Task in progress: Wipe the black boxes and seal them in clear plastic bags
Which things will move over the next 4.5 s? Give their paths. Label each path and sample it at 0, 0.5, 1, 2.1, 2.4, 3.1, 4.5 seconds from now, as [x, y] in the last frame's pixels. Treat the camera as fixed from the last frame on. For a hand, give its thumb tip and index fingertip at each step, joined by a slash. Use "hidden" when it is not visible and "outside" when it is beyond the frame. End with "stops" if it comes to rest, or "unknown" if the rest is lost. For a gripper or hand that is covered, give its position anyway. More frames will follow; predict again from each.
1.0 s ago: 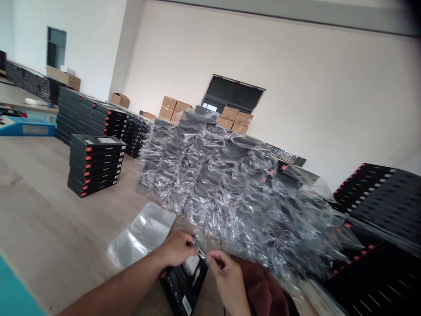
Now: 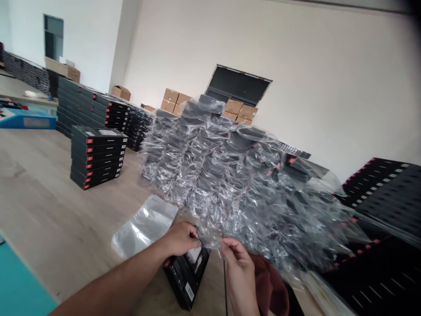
black product box: [187, 274] [188, 272] [194, 270] [194, 270] [192, 267] [192, 271] [196, 257]
clear plastic bag: [208, 236] [210, 234] [255, 249] [214, 237] [212, 235] [210, 235] [207, 234]
left hand: [200, 243]/[197, 244] [199, 242]/[197, 243] [198, 252]/[202, 227] [201, 250]/[206, 234] [199, 242]/[203, 235] [197, 247]/[202, 238] [196, 230]/[202, 225]
right hand: [221, 243]/[222, 242] [220, 242]/[219, 238] [282, 257]/[286, 254] [221, 245]/[220, 248] [224, 249]/[222, 243] [222, 248]/[223, 237] [225, 246]/[223, 248]

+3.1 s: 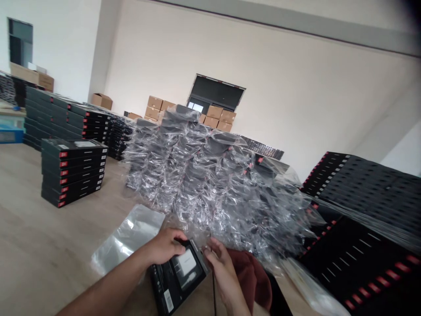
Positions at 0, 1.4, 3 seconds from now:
black product box: [180, 276] [183, 261] [200, 253]
clear plastic bag: [195, 236] [192, 236] [202, 246]
left hand: [183, 250]/[188, 241] [182, 234]/[188, 228] [187, 266]/[187, 251]
right hand: [207, 247]/[209, 237] [209, 245]/[208, 247] [213, 247]/[211, 238]

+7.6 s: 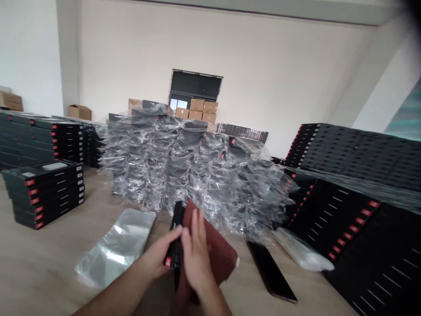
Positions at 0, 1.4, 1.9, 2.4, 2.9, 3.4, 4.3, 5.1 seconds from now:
black product box: [176, 235] hidden hidden [179, 234] [173, 263] [173, 270] [176, 263] [171, 275]
maroon wiping cloth: [210, 255] hidden hidden hidden [201, 246] stops
clear plastic bag: hidden [118, 239] [114, 242] [149, 209] [183, 235] [186, 239] [232, 228] [189, 237]
right hand: [186, 230]/[195, 211] [111, 250]/[111, 250] [112, 244]/[113, 250] [161, 196]/[165, 197] [189, 235]/[185, 234] [186, 239]/[193, 235] [227, 231]/[227, 226] [198, 232]/[194, 232]

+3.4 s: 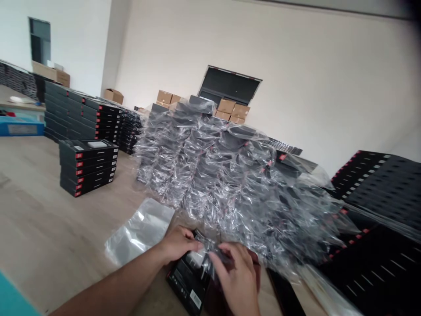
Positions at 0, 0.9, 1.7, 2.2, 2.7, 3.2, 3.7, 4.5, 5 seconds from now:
black product box: [192, 276] [194, 270] [190, 281] [189, 277] [188, 276] [189, 270] [192, 267] [193, 255] [203, 251]
clear plastic bag: [209, 249] [263, 254] [212, 247] [209, 241] [209, 241] [209, 238] [208, 238] [203, 234] [208, 238]
left hand: [204, 246]/[195, 248] [197, 246]/[197, 221] [198, 262]/[202, 243] [196, 255]/[202, 234] [197, 253]/[203, 236] [197, 245]/[202, 232] [199, 239]/[201, 228] [196, 227]/[197, 219] [202, 226]/[201, 216]
right hand: [211, 250]/[216, 247] [258, 255]/[256, 249] [222, 246]/[215, 243] [218, 249]/[211, 243] [215, 249]/[209, 242] [223, 249]/[217, 243] [227, 251]/[226, 257] [221, 246]/[218, 249] [227, 245]/[231, 241]

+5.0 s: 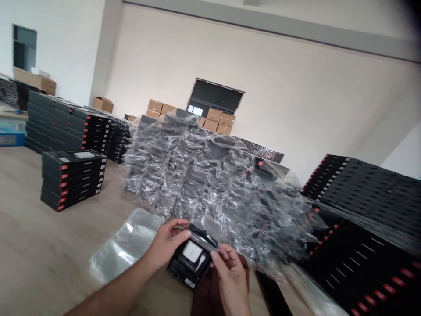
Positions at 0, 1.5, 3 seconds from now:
black product box: [192, 258] [192, 256] [195, 208]
clear plastic bag: [197, 244] [193, 251] [194, 217]
left hand: [190, 233]/[190, 223] [176, 275]/[183, 255] [187, 232]/[185, 215]
right hand: [214, 250]/[219, 246] [197, 268]/[198, 249] unknown

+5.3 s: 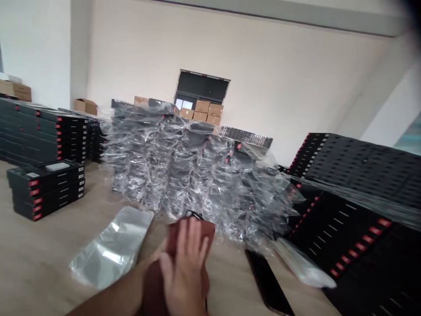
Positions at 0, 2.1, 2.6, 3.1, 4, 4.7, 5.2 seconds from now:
black product box: hidden hidden hidden [170, 290] hidden [172, 280] [171, 277]
maroon wiping cloth: [181, 259] hidden hidden [183, 268] stops
clear plastic bag: [114, 248] [124, 231] [197, 215] [206, 256] [200, 252] [190, 239] [192, 238]
right hand: [181, 239]/[196, 217] [142, 211]/[149, 214] [215, 194]/[213, 198] [229, 225]/[225, 226] [213, 232]/[219, 225] [185, 248]/[188, 248] [202, 236]/[205, 238]

